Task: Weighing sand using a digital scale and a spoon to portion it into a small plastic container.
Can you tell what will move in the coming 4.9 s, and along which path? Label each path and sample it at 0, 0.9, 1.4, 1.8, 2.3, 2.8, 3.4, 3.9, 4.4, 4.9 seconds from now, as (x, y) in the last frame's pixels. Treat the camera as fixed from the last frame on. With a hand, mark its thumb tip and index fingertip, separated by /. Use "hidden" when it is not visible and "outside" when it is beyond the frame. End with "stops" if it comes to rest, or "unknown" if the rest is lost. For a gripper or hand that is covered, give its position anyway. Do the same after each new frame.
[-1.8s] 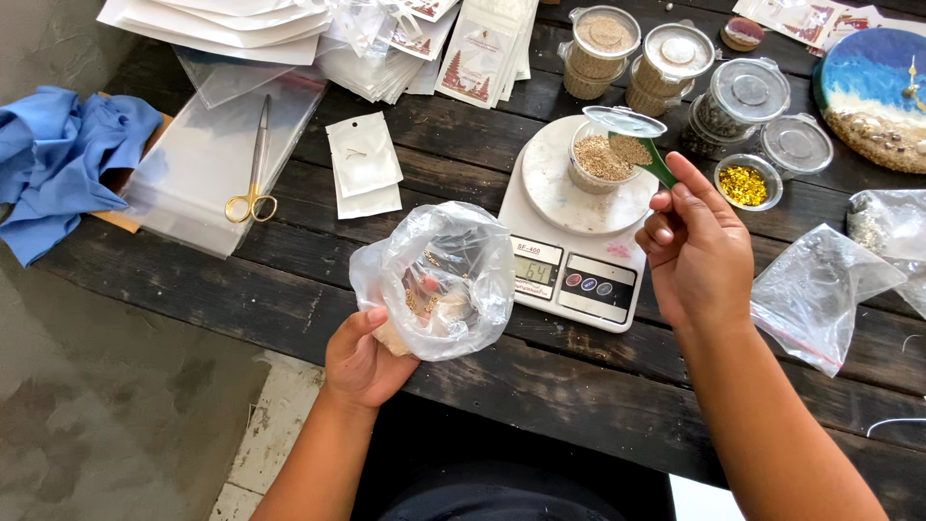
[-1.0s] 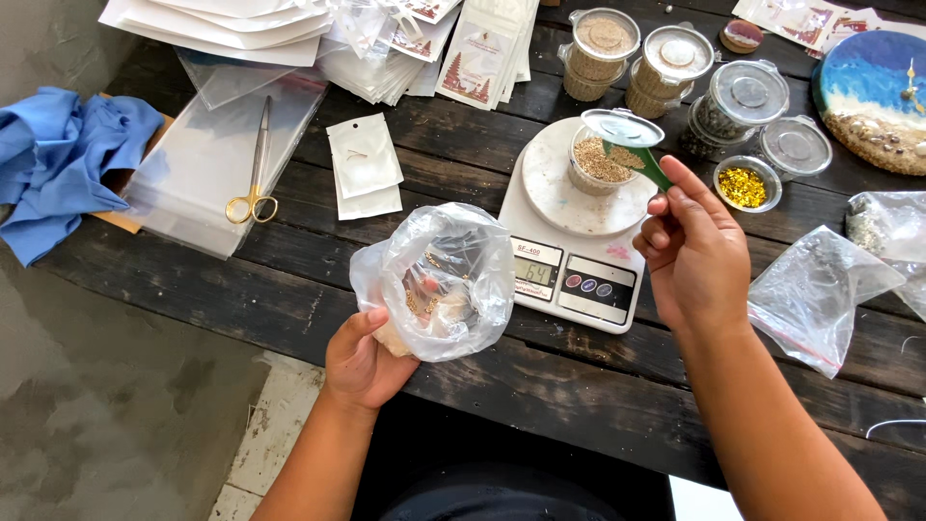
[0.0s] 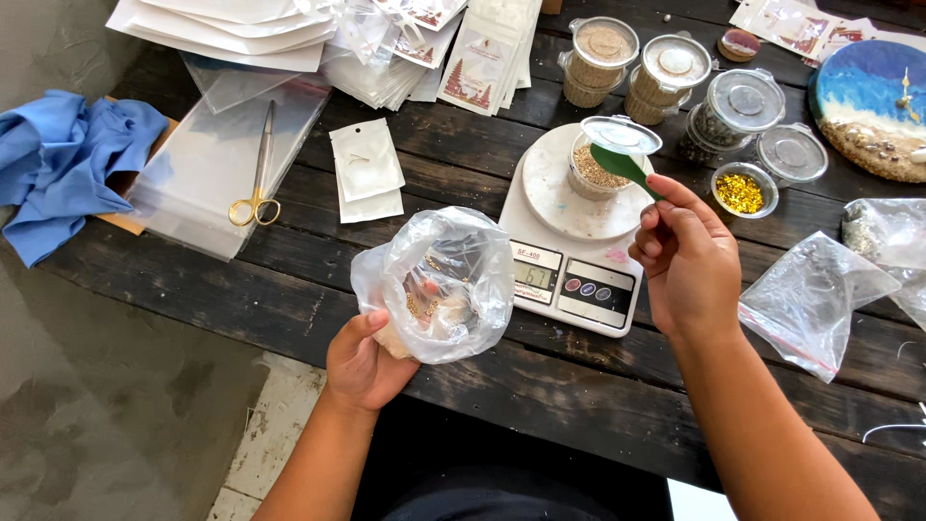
clear plastic bag of sand: (434, 287) (434, 285) (454, 297) (461, 304) (458, 304) (456, 302) (454, 307) (476, 326) (520, 177) (514, 148)
green plastic spoon: (639, 177) (603, 203) (498, 308) (504, 316) (503, 294) (497, 280) (503, 287) (533, 300) (575, 151) (562, 143)
left hand: (385, 313)/(416, 259) (390, 315)/(415, 261) (444, 339)/(437, 280) (456, 344)/(448, 286) (449, 345)/(442, 291) (441, 336)/(436, 278) (423, 336)/(432, 273) (450, 343)/(460, 288) (456, 216)/(494, 168) (470, 168)/(499, 132)
right hand: (665, 206)/(655, 175) (647, 228)/(628, 198) (545, 325)/(505, 323) (518, 333)/(492, 307) (526, 311)/(507, 292) (537, 293)/(512, 269) (531, 294)/(509, 270) (549, 314)/(551, 291) (606, 160)/(588, 131) (579, 143)/(563, 131)

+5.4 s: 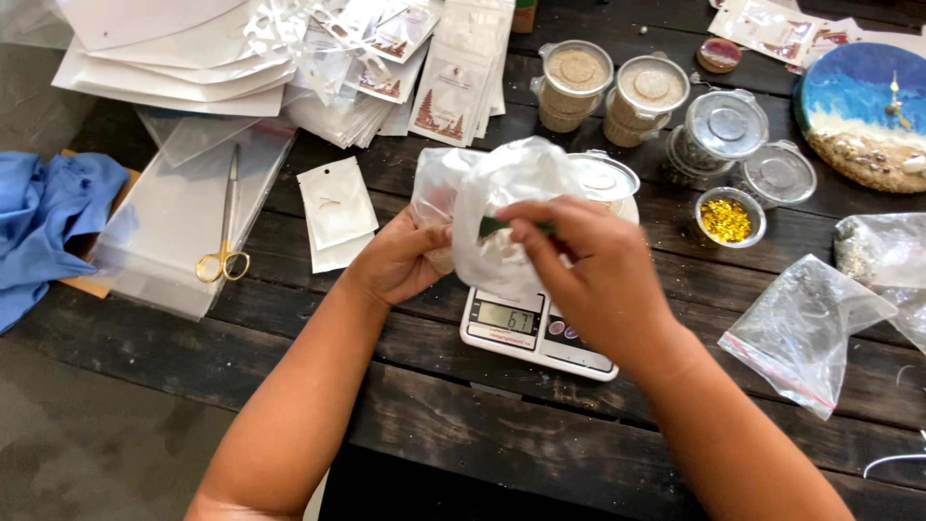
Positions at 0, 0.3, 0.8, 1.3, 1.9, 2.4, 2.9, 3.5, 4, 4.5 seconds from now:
clear plastic bag of sand: (489, 207) (484, 200) (486, 219) (484, 198) (470, 177) (447, 153) (406, 134) (406, 141) (412, 143) (411, 147)
green plastic spoon: (501, 224) (498, 231) (521, 229) (546, 205) (558, 185) (657, 184) (667, 250) (646, 206) (641, 210) (637, 211)
left hand: (454, 231)/(477, 189) (461, 227)/(483, 188) (457, 239)/(485, 200) (436, 224)/(461, 173) (415, 206)/(453, 158) (367, 171)/(425, 141) (318, 147)/(377, 128) (324, 149)/(380, 130) stops
right hand: (516, 231)/(501, 214) (510, 233)/(495, 223) (541, 217)/(516, 225) (592, 193)/(567, 198) (616, 180)/(596, 179) (724, 188)/(705, 183) (725, 255)/(712, 247) (694, 207)/(673, 203) (679, 213)/(658, 213) (672, 219)/(653, 214)

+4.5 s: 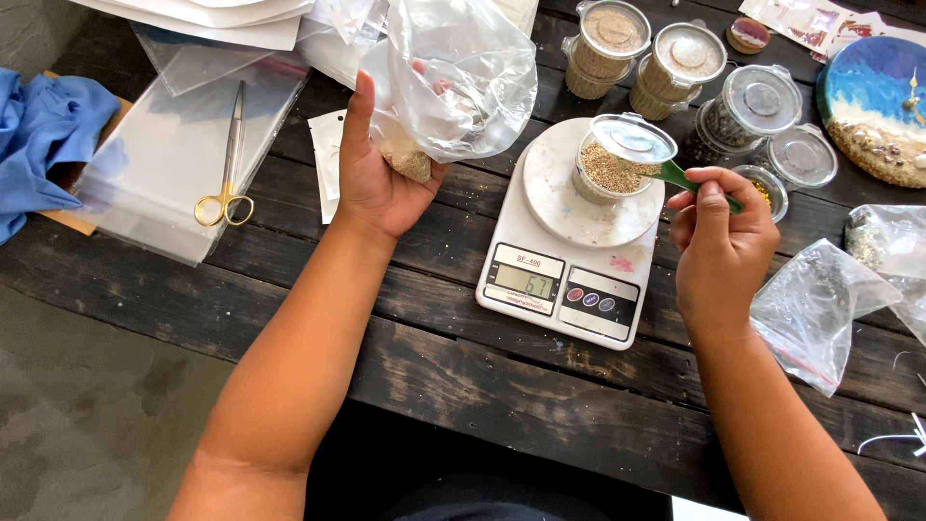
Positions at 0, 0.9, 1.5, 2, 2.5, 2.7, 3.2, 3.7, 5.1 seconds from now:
clear plastic bag of sand: (450, 84) (451, 85) (450, 85) (450, 86) (449, 85) (448, 85) (449, 86) (448, 85) (496, 103)
green plastic spoon: (674, 175) (673, 175) (680, 173) (680, 169) (677, 169) (679, 167) (665, 172) (673, 170) (741, 101)
left hand: (365, 76)/(417, 63) (364, 77)/(418, 65) (363, 76)/(418, 64) (362, 77)/(418, 64) (361, 78)/(416, 64) (361, 77)/(415, 63) (361, 76)/(416, 63) (361, 76)/(416, 61) (402, 102)/(469, 79)
right hand: (711, 184)/(691, 179) (709, 184)/(691, 182) (716, 185)/(699, 181) (718, 183)/(698, 178) (713, 184)/(694, 177) (712, 183)/(695, 175) (696, 187)/(675, 183) (704, 187)/(682, 183) (796, 119)/(779, 104)

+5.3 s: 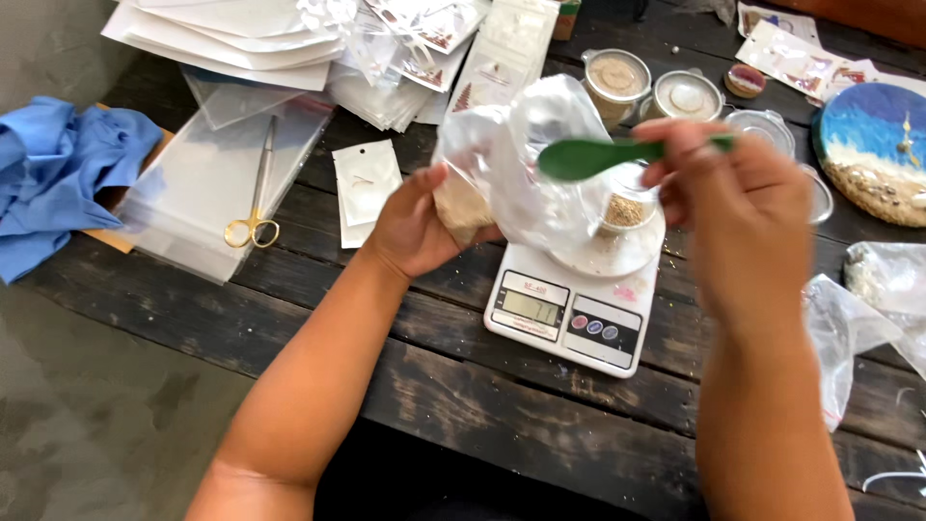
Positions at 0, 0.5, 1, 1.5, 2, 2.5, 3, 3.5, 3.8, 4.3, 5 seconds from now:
clear plastic bag of sand: (521, 162) (535, 212) (531, 207) (527, 179) (523, 171) (497, 143) (489, 138) (490, 148) (491, 151) (490, 162) (492, 164)
green plastic spoon: (634, 151) (593, 206) (598, 197) (615, 173) (628, 167) (725, 220) (679, 233) (688, 211) stops
left hand: (444, 170)/(496, 142) (490, 248)/(532, 191) (483, 236)/(527, 168) (453, 187)/(500, 160) (448, 171)/(500, 144) (430, 147)/(472, 128) (422, 142)/(462, 125) (425, 141)/(469, 126) (426, 140)/(472, 127) (428, 143)/(473, 131) (427, 143)/(481, 135)
right hand: (681, 128)/(642, 134) (571, 209)/(557, 233) (613, 181)/(594, 198) (660, 157)/(635, 165) (685, 160)/(657, 161) (799, 226)/(776, 228) (733, 236)/(717, 238) (734, 209)/(713, 212) stops

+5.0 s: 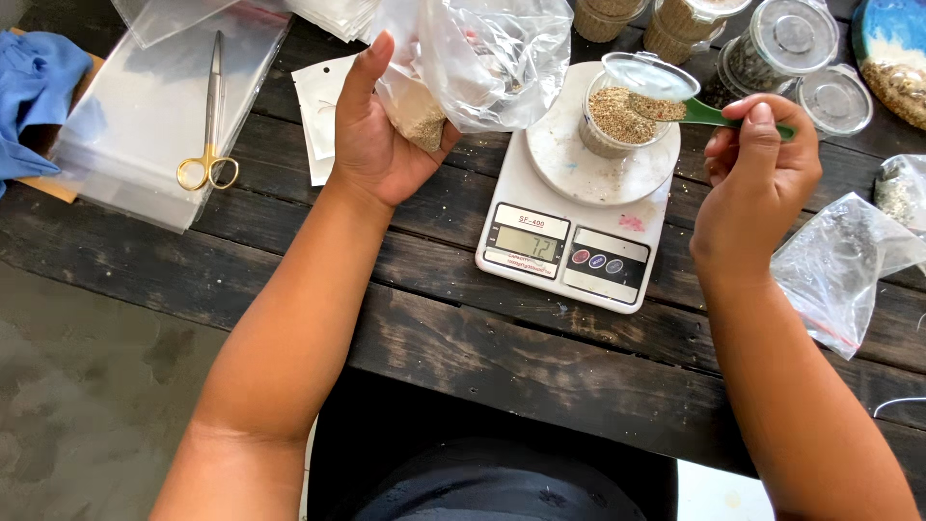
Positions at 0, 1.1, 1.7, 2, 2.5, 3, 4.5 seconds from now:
green plastic spoon: (706, 116) (705, 118) (706, 115) (703, 114) (715, 108) (712, 118) (709, 160)
right hand: (760, 110)/(735, 117) (760, 115)/(732, 123) (761, 113)/(733, 119) (756, 118)/(729, 122) (766, 114)/(737, 120) (761, 126)/(730, 132) (786, 151)/(757, 166)

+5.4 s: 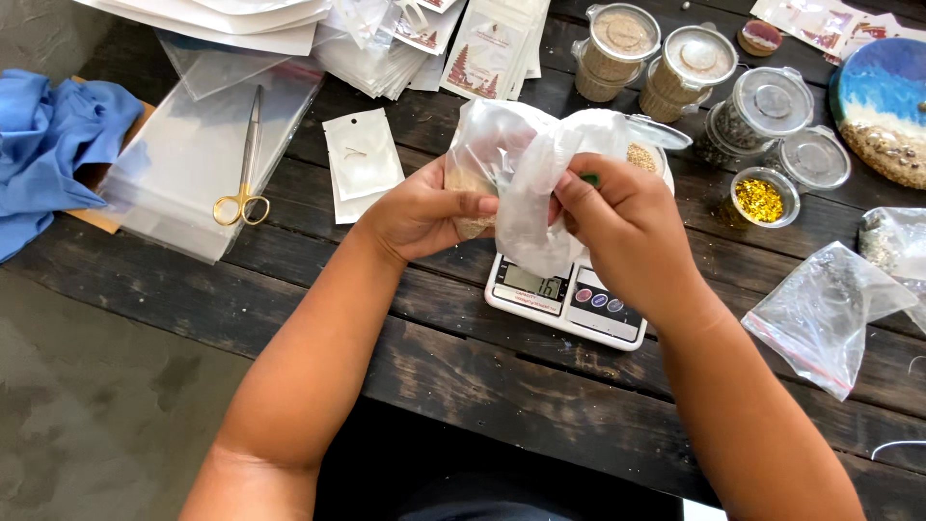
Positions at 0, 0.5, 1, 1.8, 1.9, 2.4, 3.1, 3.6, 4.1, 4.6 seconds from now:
clear plastic bag of sand: (524, 174) (525, 171) (520, 151) (491, 117) (488, 117) (471, 123) stops
green plastic spoon: (584, 181) (571, 169) (589, 144) (646, 131) (684, 158) (702, 202) (685, 172) (687, 172) (693, 167) (699, 162)
left hand: (493, 207)/(514, 160) (481, 195)/(519, 130) (450, 156)/(491, 128) (429, 112)/(472, 97) (427, 109)/(466, 99) (401, 96)/(451, 103) stops
right hand: (560, 176)/(551, 215) (600, 144)/(579, 165) (641, 124)/(616, 137) (719, 122)/(699, 131) (750, 155)/(739, 155) (759, 200)/(744, 207) (733, 169)/(711, 177) (732, 169)/(711, 178) (741, 168)/(718, 176) (750, 168)/(726, 174)

